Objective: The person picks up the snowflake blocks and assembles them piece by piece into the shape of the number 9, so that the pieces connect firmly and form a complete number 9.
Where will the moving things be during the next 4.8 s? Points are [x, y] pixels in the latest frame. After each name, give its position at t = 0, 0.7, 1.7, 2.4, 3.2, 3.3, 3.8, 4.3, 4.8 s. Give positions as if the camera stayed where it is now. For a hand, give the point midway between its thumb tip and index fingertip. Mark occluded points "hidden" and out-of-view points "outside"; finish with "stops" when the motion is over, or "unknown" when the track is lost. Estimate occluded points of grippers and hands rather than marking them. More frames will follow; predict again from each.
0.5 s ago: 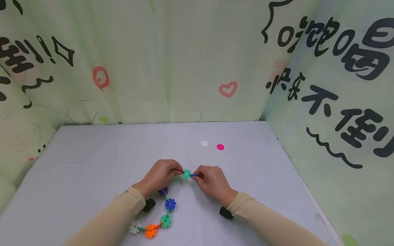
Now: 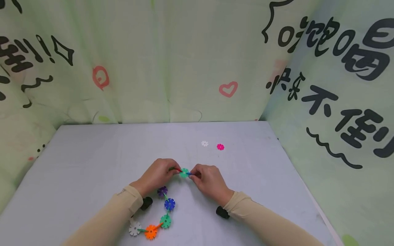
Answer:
pink snowflake block: [220, 147] [220, 147] [220, 146] [222, 148] [201, 176] [199, 175] [197, 176] [195, 176] [194, 176]
right hand: [196, 176] [198, 176] [226, 150] [226, 148] [208, 174] [206, 175] [203, 175] stops

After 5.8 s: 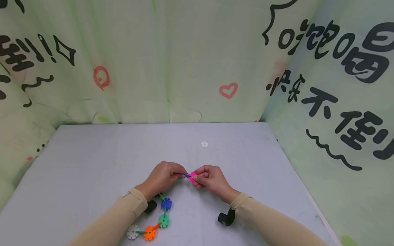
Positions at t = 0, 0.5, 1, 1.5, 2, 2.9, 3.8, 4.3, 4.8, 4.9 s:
white snowflake block: [204, 144] [204, 144] [204, 144] [205, 144] [206, 146] [201, 177] stops
right hand: [199, 175] [209, 166] [213, 153] [210, 144] [213, 146] [207, 178] stops

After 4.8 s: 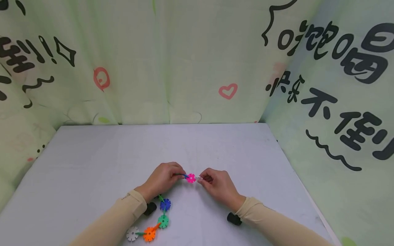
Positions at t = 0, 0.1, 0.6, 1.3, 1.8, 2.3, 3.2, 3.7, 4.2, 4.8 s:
multicolored snowflake block assembly: [158, 197] [158, 197] [159, 197] [159, 196] [158, 196] [157, 194] [176, 184] [176, 184] [184, 174] [193, 169]
blue snowflake block: [185, 176] [185, 176] [186, 174] [186, 178] [186, 181] [186, 182] [204, 193] [204, 193] [208, 195] [203, 198]
pink snowflake block: [191, 178] [191, 178] [191, 176] [191, 180] [192, 183] [191, 184] [208, 199] [208, 199] [210, 201] [202, 205]
white snowflake block: [198, 178] [198, 178] [198, 175] [198, 180] [198, 182] [197, 183] [213, 206] [213, 206] [214, 209] [201, 213]
left hand: [191, 176] [191, 175] [190, 174] [191, 177] [182, 177] [152, 193] [171, 172] [156, 190] [161, 177] [174, 164]
right hand: [204, 179] [204, 179] [203, 176] [199, 178] [200, 181] [199, 182] [209, 182] [195, 172] [204, 173] [213, 176]

